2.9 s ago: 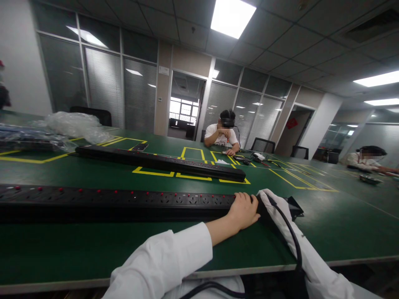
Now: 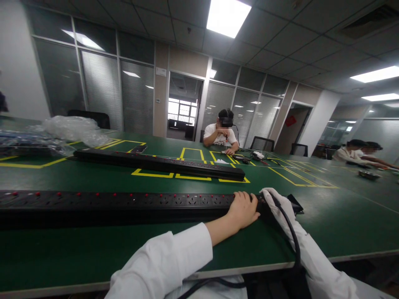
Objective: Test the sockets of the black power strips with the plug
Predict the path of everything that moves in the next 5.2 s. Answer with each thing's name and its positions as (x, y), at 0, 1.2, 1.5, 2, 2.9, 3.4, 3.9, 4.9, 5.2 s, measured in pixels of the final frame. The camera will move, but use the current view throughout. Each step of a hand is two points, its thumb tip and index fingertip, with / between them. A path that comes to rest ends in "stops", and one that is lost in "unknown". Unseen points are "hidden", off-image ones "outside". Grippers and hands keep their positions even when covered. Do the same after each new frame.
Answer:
black plug with cord: (267, 198) (275, 197) (273, 197) (274, 199) (275, 199) stops
long black power strip: (146, 208) (145, 208) (146, 209) (152, 209) (155, 209) (155, 209) (156, 209) (169, 209) (169, 210)
left hand: (260, 213)/(253, 194) (260, 213)/(253, 194) (260, 212)/(253, 194) (266, 214)/(255, 193) (273, 213)/(263, 192) stops
right hand: (265, 194)/(261, 189) (277, 190)/(273, 192) (274, 192)/(269, 194) (270, 195)/(267, 195) stops

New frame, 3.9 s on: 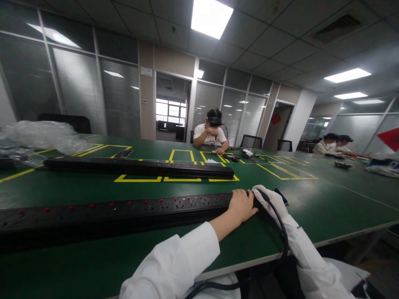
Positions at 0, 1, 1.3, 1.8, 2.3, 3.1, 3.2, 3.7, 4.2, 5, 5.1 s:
long black power strip: (140, 216) (154, 215) stops

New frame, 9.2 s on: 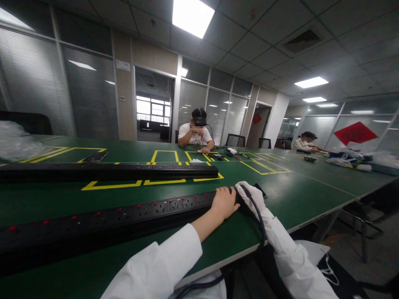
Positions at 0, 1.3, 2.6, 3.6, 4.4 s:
black plug with cord: (243, 191) (244, 187) hidden (187, 163) hidden
long black power strip: (132, 223) (131, 224) (94, 227) (166, 182) (141, 182)
left hand: (240, 203)/(233, 187) (240, 204)/(233, 187) (40, 241)/(50, 216) (196, 183)/(185, 176) (83, 173)/(93, 155)

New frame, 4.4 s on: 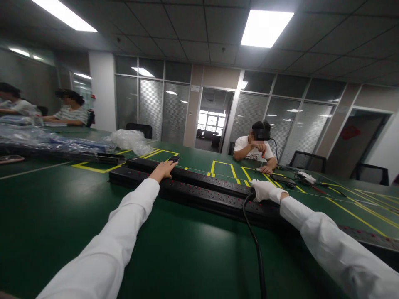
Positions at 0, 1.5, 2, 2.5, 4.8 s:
long black power strip: (203, 181) outside outside (243, 232) (203, 178)
left hand: (170, 176)/(177, 162) (155, 258)/(170, 220) (186, 264)/(198, 222) (240, 242)/(239, 217) (190, 192)/(197, 186)

